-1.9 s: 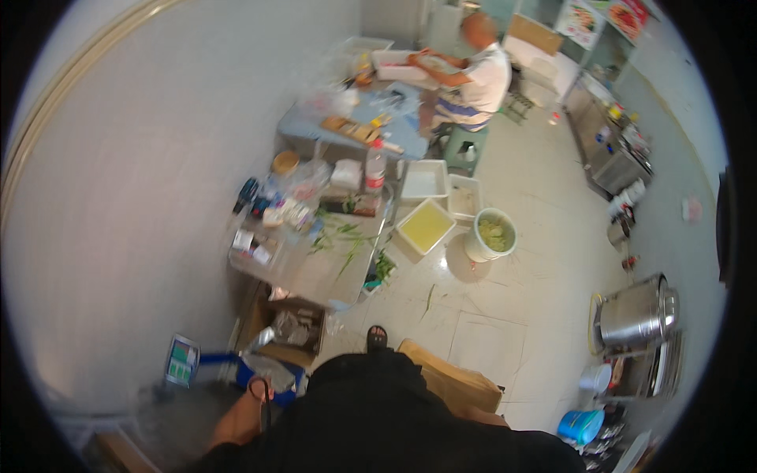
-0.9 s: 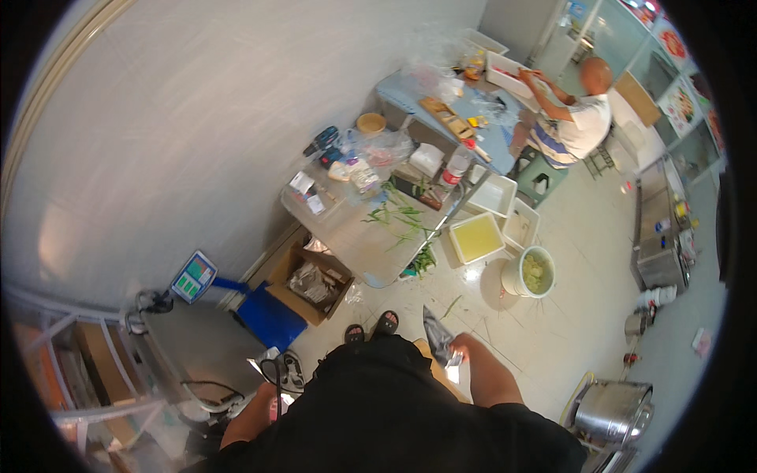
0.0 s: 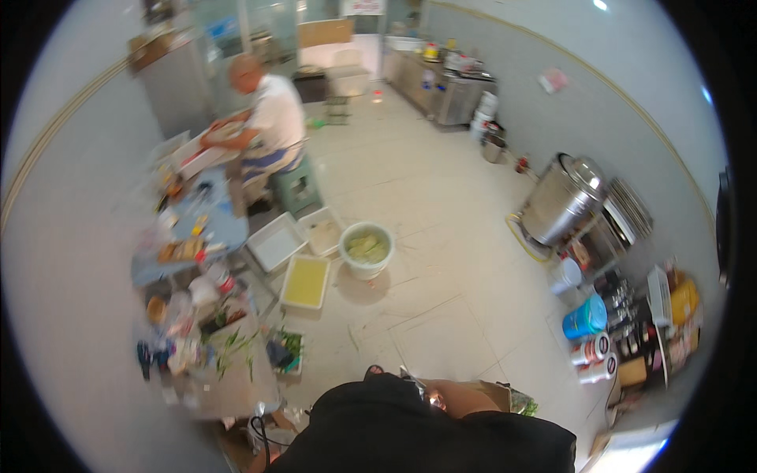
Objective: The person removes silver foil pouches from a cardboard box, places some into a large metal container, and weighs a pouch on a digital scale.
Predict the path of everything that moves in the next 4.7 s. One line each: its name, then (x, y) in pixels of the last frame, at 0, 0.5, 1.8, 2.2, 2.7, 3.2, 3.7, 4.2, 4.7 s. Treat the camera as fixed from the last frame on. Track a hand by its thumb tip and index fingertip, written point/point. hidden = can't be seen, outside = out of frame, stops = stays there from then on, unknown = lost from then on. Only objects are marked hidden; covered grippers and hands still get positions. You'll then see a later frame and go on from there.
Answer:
silver foil pouch: (282, 433) hidden (456, 200) (466, 196) (516, 164) (527, 168) (531, 160) (527, 160) (519, 145)
silver foil pouch: (421, 390) (448, 343) (525, 276) (577, 232) (629, 197) (636, 196) (634, 208) stops
left hand: (276, 441)/(277, 448) (308, 338)/(302, 342) (448, 197)/(443, 201) (462, 203)/(458, 204) (514, 165)/(509, 169) (521, 153)/(525, 159) (528, 146)/(528, 155) (524, 147)/(524, 157) (519, 144)/(517, 151)
right hand: (425, 404)/(426, 405) (452, 362)/(450, 364) (518, 282)/(516, 286) (579, 242)/(578, 244) (632, 202)/(633, 205) (643, 203)/(642, 205) (637, 217)/(638, 218) (613, 214)/(615, 221) (581, 211)/(579, 215)

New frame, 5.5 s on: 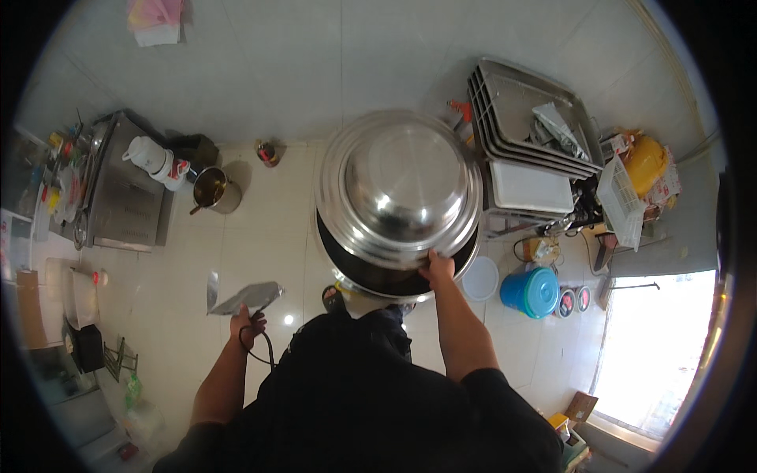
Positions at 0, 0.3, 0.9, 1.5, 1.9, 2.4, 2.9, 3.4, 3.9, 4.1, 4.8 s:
silver foil pouch: (248, 299) (244, 301) (244, 311) (245, 309) (249, 305) (260, 291) (339, 263) (402, 267) (474, 233) (485, 231) (442, 251)
large stainless steel basin lid: (400, 188) (395, 170) (391, 163) (390, 165) (393, 173) stops
left hand: (242, 303)/(253, 310) (241, 306)/(250, 314) (241, 316)/(248, 324) (241, 313)/(249, 321) (244, 308)/(252, 317) (259, 304)/(256, 293) (299, 267)/(311, 280) (356, 254)/(344, 267) (433, 209)/(434, 214) (437, 202)/(439, 211) (389, 253)/(397, 259)
right hand: (430, 248)/(430, 253) (423, 227)/(423, 233) (418, 220)/(415, 224) (418, 225)/(416, 227) (416, 236)/(414, 236) (413, 257)/(411, 257) (381, 264)/(363, 263) (450, 270)/(436, 269) (513, 233)/(502, 231) (518, 228)/(512, 224) (484, 248)/(485, 220)

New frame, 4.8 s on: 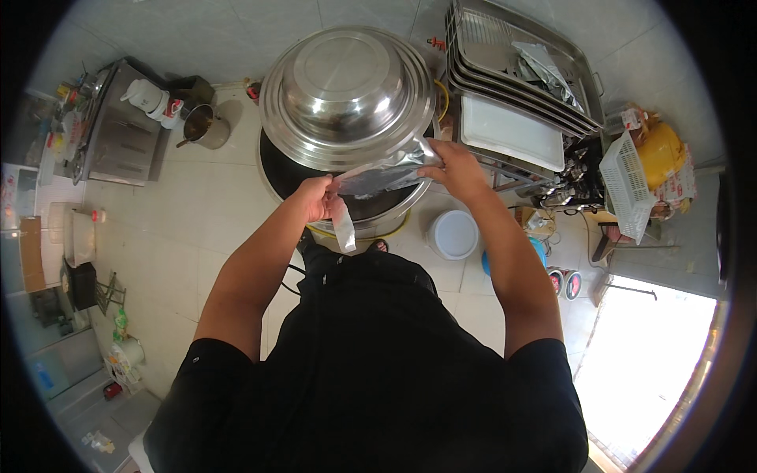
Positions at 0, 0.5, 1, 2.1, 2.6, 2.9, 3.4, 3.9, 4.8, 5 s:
silver foil pouch: (381, 176) (367, 180) (354, 194) (357, 213) (361, 214) (356, 205) (350, 204) (344, 207) (327, 207) (329, 213)
left hand: (332, 177)/(339, 184) (331, 177)/(340, 189) (329, 194)/(328, 198) (320, 204)/(327, 204) (313, 200)/(318, 201) (320, 198)/(320, 196) (322, 198)/(323, 199) (313, 195)/(318, 196) (303, 212)/(306, 206) (302, 219)/(306, 210)
right hand: (422, 173)/(429, 143) (398, 182)/(394, 144) (376, 203)/(364, 166) (402, 217)/(400, 209) (413, 210)/(414, 207) (402, 207)/(401, 202) (389, 214)/(388, 209) (383, 215)/(381, 210) (362, 223)/(360, 220) (359, 226)/(355, 223)

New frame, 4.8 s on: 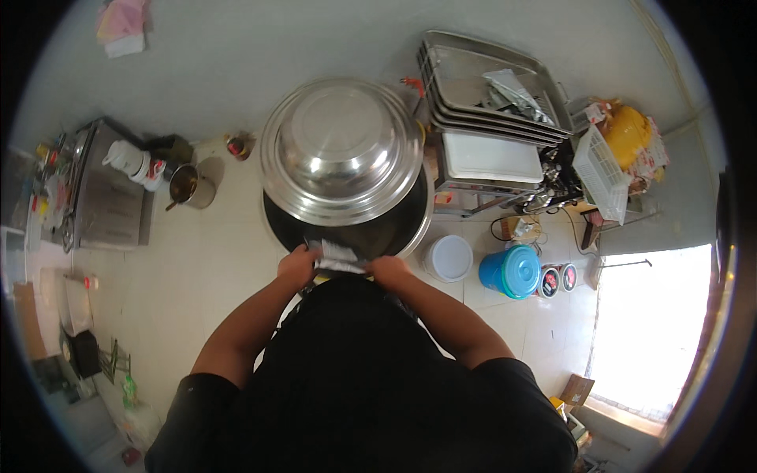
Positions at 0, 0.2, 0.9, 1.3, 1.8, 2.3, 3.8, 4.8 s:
silver foil pouch: (338, 259) (340, 263) (342, 263) (353, 266) (357, 259) (365, 250) (484, 86) (477, 74)
left hand: (317, 267)/(318, 260) (316, 273)/(317, 264) (318, 276)/(324, 262) (332, 271)/(333, 259) (352, 271)/(348, 261) (342, 270)/(339, 258) (417, 227)/(411, 219) (408, 242)/(402, 239)
right hand: (375, 267)/(371, 265) (372, 271)/(367, 268) (378, 269)/(369, 263) (388, 259)/(381, 256) (392, 268)/(381, 264) (388, 263)/(379, 258) (505, 107)/(504, 97) (519, 98)/(517, 97)

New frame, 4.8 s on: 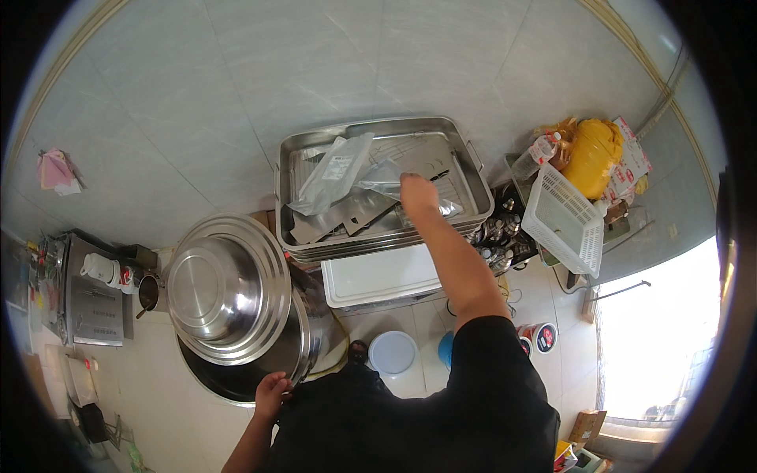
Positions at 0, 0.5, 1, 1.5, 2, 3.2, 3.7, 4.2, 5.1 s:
silver foil pouch: (390, 181) (408, 169) (254, 399) (183, 431) (161, 436) (174, 422) (167, 418) (164, 426) (189, 427)
left hand: (284, 381)/(283, 376) (290, 379)/(292, 370) (237, 411)/(263, 380) (185, 456)/(181, 412) (174, 464)/(153, 425) (173, 423)/(184, 394) (179, 433)/(181, 402) (168, 434)/(165, 402) (178, 409)/(189, 390)
right hand: (408, 187)/(407, 186) (440, 184)/(432, 173) (275, 428)/(254, 422) (205, 442)/(200, 434) (177, 437)/(202, 441) (154, 436)/(164, 430) (152, 430)/(166, 428) (143, 434)/(166, 437) (168, 449)/(181, 444)

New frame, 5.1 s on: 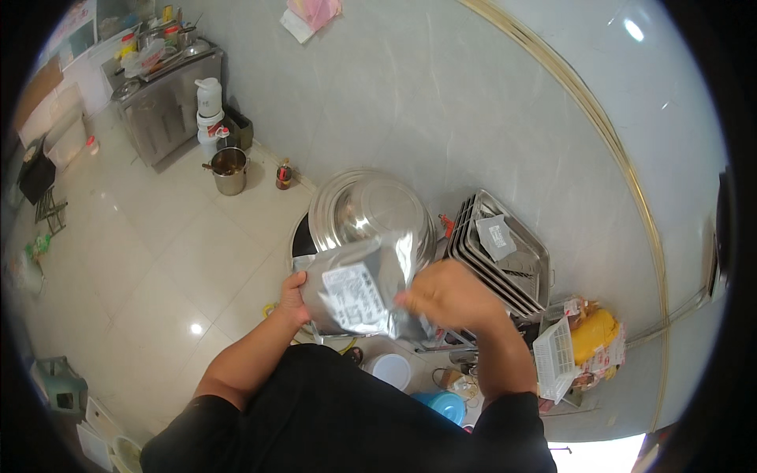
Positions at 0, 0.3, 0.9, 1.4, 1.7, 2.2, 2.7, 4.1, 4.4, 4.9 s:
silver foil pouch: (360, 287) (367, 294) (375, 297) (395, 313) (386, 329) (375, 356) (369, 343) (379, 301) (375, 324) (353, 335)
left hand: (303, 266)/(332, 261) (303, 269)/(333, 264) (309, 260)/(319, 245) (390, 268)/(387, 277) (401, 288)/(394, 290) (387, 314)/(378, 316) (382, 284)/(377, 299) (361, 241)/(371, 251) (350, 330)/(352, 303) (346, 332)/(344, 344)
right hand: (407, 283)/(434, 286) (410, 264)/(425, 273) (412, 272)/(425, 291) (414, 280)/(432, 301) (413, 300)/(422, 300) (393, 328)/(407, 324) (404, 358)/(405, 351) (361, 331)/(366, 308) (371, 352)/(369, 342) (367, 336)/(357, 345)

